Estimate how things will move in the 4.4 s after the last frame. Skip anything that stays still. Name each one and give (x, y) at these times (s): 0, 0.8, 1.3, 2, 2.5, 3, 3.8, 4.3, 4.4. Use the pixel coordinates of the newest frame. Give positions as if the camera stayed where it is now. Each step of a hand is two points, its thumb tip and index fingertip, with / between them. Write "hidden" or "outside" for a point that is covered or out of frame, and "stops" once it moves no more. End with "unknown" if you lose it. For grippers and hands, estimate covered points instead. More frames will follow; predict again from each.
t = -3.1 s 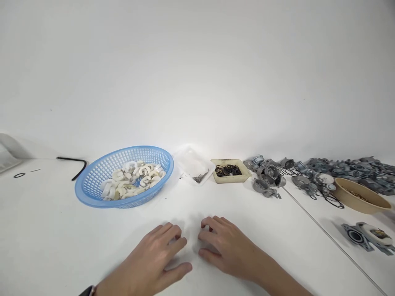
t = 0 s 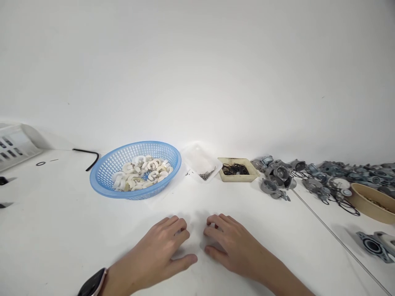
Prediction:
left hand: (191, 254)/(186, 248) (191, 254)/(187, 247) (193, 255)/(185, 247) (185, 250)/(182, 253) (184, 247)/(189, 251) (180, 241)/(186, 242) (179, 241)/(185, 241) (182, 244)/(185, 248) (182, 244)/(185, 248)
right hand: (210, 247)/(211, 244) (209, 247)/(211, 245) (210, 246)/(209, 244) (211, 244)/(209, 243) (222, 234)/(208, 239) (215, 236)/(209, 242) stops

